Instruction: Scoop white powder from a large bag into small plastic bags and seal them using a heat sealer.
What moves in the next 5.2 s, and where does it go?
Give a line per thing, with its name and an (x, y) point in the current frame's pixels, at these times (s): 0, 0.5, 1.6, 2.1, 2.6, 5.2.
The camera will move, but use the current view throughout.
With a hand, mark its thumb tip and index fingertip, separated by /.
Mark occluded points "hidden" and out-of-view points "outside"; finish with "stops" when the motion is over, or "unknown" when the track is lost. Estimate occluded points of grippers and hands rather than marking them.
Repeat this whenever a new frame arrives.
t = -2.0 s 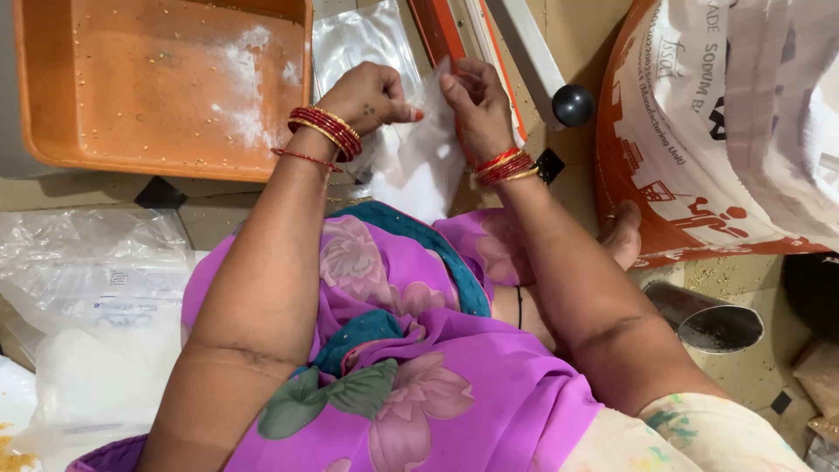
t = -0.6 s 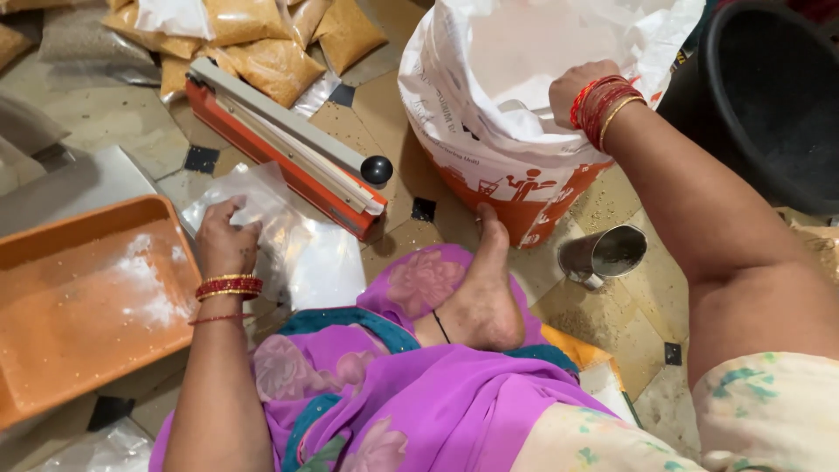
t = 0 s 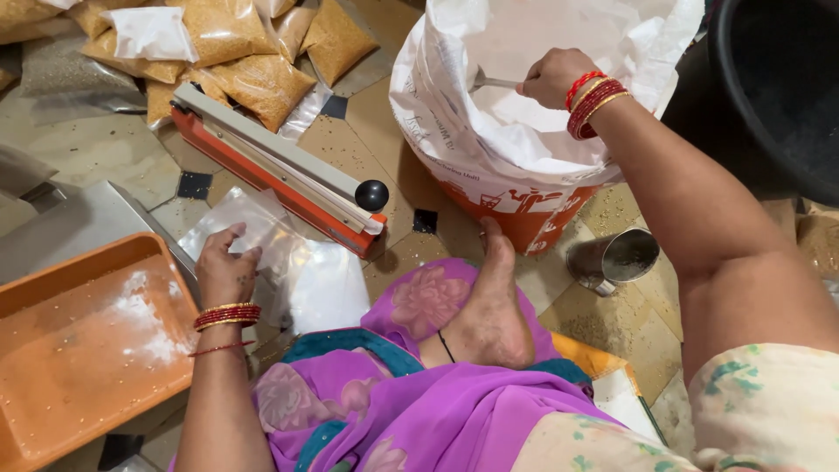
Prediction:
metal spoon: (498, 83) (517, 57) (618, 71) (536, 71) (529, 23) hidden
left hand: (257, 250)/(243, 229) (257, 249)/(239, 226) (471, 71)/(469, 69) (479, 82)/(477, 71) (469, 39)/outside (502, 11)/outside
right hand: (517, 88)/(529, 91) (540, 86)/(553, 73) (672, 88)/(668, 68) (577, 50)/(588, 45) (553, 45)/(553, 40) unknown

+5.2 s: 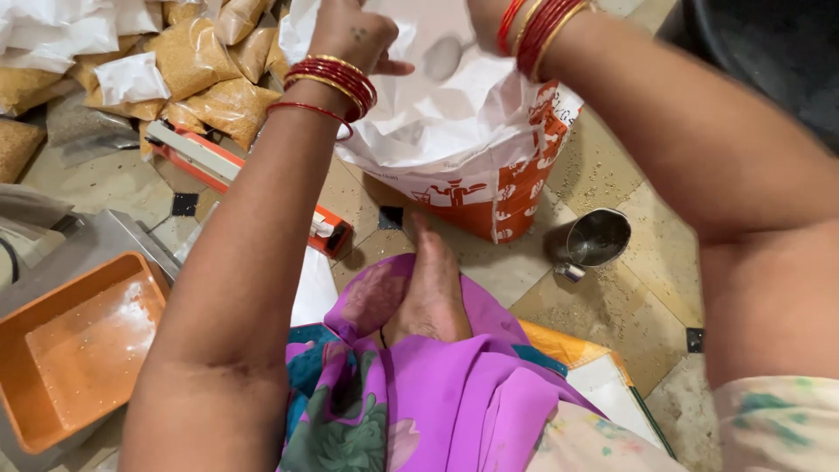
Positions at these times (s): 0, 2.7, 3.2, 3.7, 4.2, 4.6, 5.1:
metal spoon: hidden hidden (183, 283) (137, 302) (204, 265) outside (436, 47)
left hand: (396, 31)/outside (194, 449)/(187, 434) (192, 447)/(184, 432) (193, 443)/(188, 428) (198, 440)/(191, 425) (222, 467)/(174, 455) (227, 456)/(178, 449)

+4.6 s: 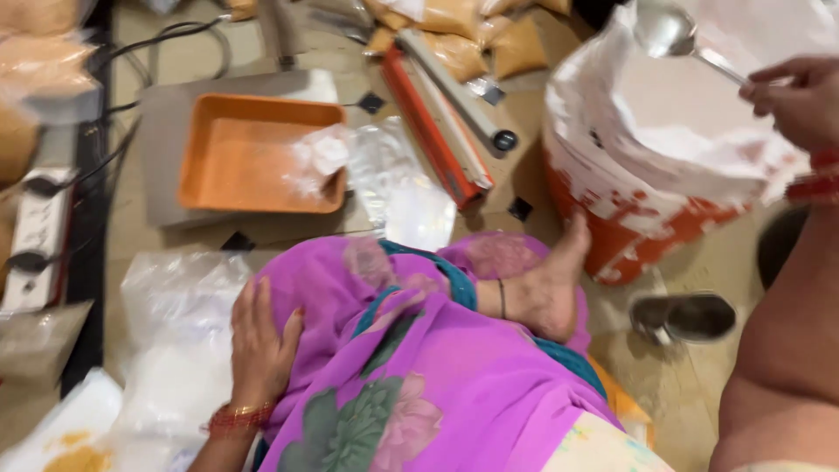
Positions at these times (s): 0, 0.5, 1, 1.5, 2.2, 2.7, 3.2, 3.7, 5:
metal spoon: (701, 55) (648, 110) (697, 96) (625, 91) (349, 143) (377, 138) (649, 53) hidden (682, 144)
small plastic bag of white powder: (324, 152) (324, 152) (324, 152) (324, 152) (324, 152) (324, 152) (324, 152) (324, 152) (416, 192)
left hand: (299, 314)/(266, 279) (295, 311)/(261, 279) (296, 313)/(262, 282) (309, 315)/(273, 283) (317, 318)/(277, 288) (321, 319)/(282, 290) (331, 331)/(288, 295) (349, 287)/(326, 249) (403, 199)/(390, 194)
right hand: (733, 90)/(744, 81) (679, 116)/(682, 115) (729, 124)/(731, 119) (688, 102)/(691, 90) (389, 130)/(400, 137) (420, 130)/(428, 135) (684, 92)/(683, 83) (680, 121)/(691, 105) (447, 189)/(432, 173)

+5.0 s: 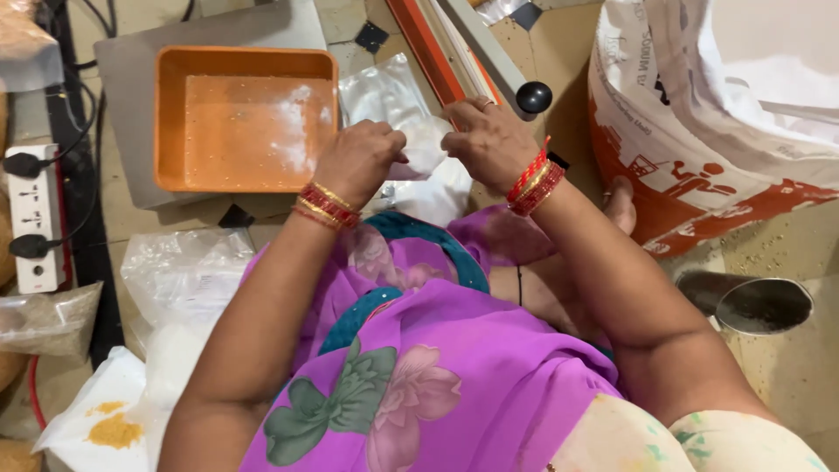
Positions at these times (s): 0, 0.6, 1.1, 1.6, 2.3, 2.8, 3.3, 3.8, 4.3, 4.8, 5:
small plastic bag of white powder: (422, 144) (419, 156) (424, 157) (420, 159) (412, 162) (425, 137) (434, 126) (428, 116) (425, 117) (431, 110) (430, 110)
orange and grey heat sealer: (452, 46) (452, 46) (452, 46) (452, 46) (452, 46) (452, 46) (452, 46) (452, 46) (425, 87) (424, 79) (419, 76)
left hand: (404, 162)/(388, 157) (400, 164)/(400, 168) (400, 165)/(399, 170) (394, 160)/(391, 162) (392, 162)/(391, 149) (405, 123)/(386, 108) (424, 107)/(422, 119) (431, 103)/(415, 109) (431, 103)/(415, 108) (426, 106)/(416, 112) (424, 106)/(415, 110)
right hand: (456, 151)/(439, 133) (421, 152)/(426, 140) (447, 152)/(452, 148) (442, 162)/(438, 160) (425, 172)/(426, 152) (434, 135)/(437, 134) (453, 106)/(454, 109) (502, 71)/(501, 71) (472, 87)/(481, 79) (479, 78)/(486, 85) (480, 77)/(486, 86)

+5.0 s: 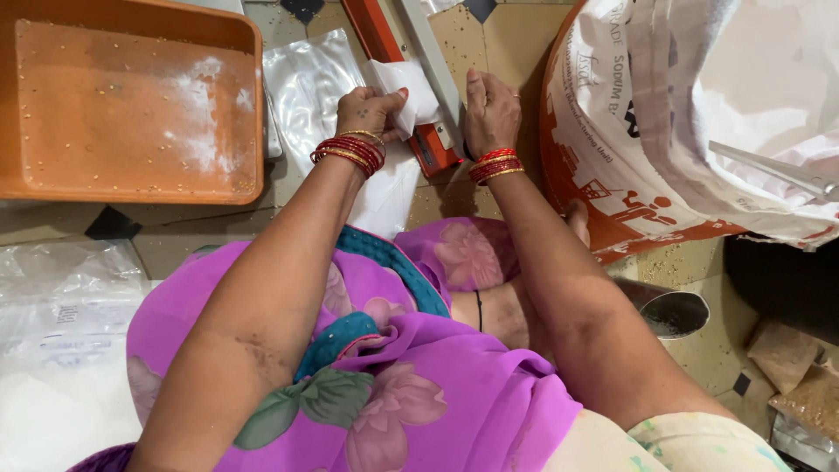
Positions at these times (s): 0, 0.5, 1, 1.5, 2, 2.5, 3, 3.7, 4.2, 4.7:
small plastic bag of white powder: (405, 93) (405, 97) (412, 99) (418, 107) (408, 103) (417, 130) (401, 160) (393, 151) (437, 29) hidden
orange and grey heat sealer: (404, 55) (403, 53) (427, 57) stops
left hand: (406, 92)/(390, 92) (405, 91)/(384, 93) (409, 96)/(369, 81) (406, 85)/(380, 86) (399, 130)/(395, 109) (407, 147)/(401, 129) (397, 157)/(390, 147) (388, 133)/(383, 125) (270, 45)/(246, 38) (283, 50)/(265, 41)
right hand: (473, 70)/(473, 78) (477, 68)/(471, 94) (534, 79)/(525, 71) (417, 110)/(408, 122) (406, 139)/(406, 116) (411, 157)/(411, 132) (414, 173)/(406, 150) (405, 170)/(401, 152) (490, 42)/(456, 41) (369, 197)/(388, 149)

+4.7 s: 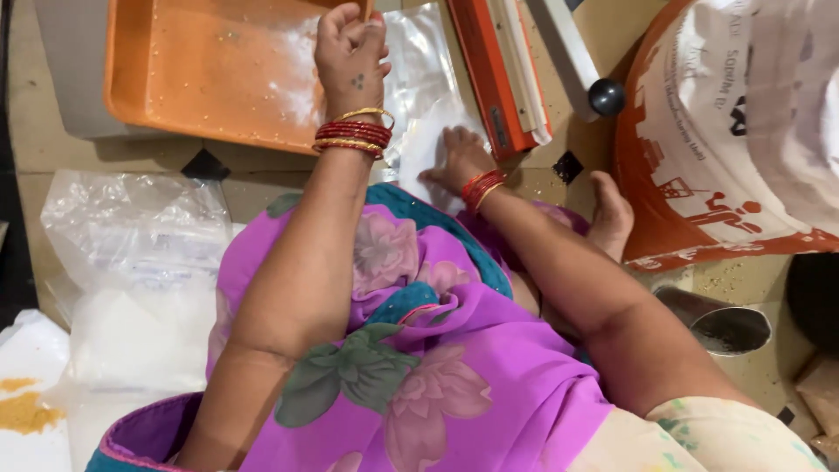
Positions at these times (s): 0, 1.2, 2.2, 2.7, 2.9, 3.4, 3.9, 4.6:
small empty clear plastic bag: hidden (474, 71) (425, 118) (452, 77) (443, 86) (448, 93) (433, 87) (440, 59)
left hand: (374, 19)/(355, 9) (425, 70)/(401, 61) (416, 80)/(407, 73) (416, 78)/(391, 68) (416, 71)/(406, 86) (444, 94)/(423, 103) (428, 79)/(432, 71) (425, 76)/(432, 43)
right hand: (424, 178)/(448, 132) (480, 101)/(467, 97) (425, 172)/(437, 120) (471, 83)/(471, 86) (465, 87)/(466, 87) (460, 82)/(461, 93) (671, 113)/(692, 90) outside

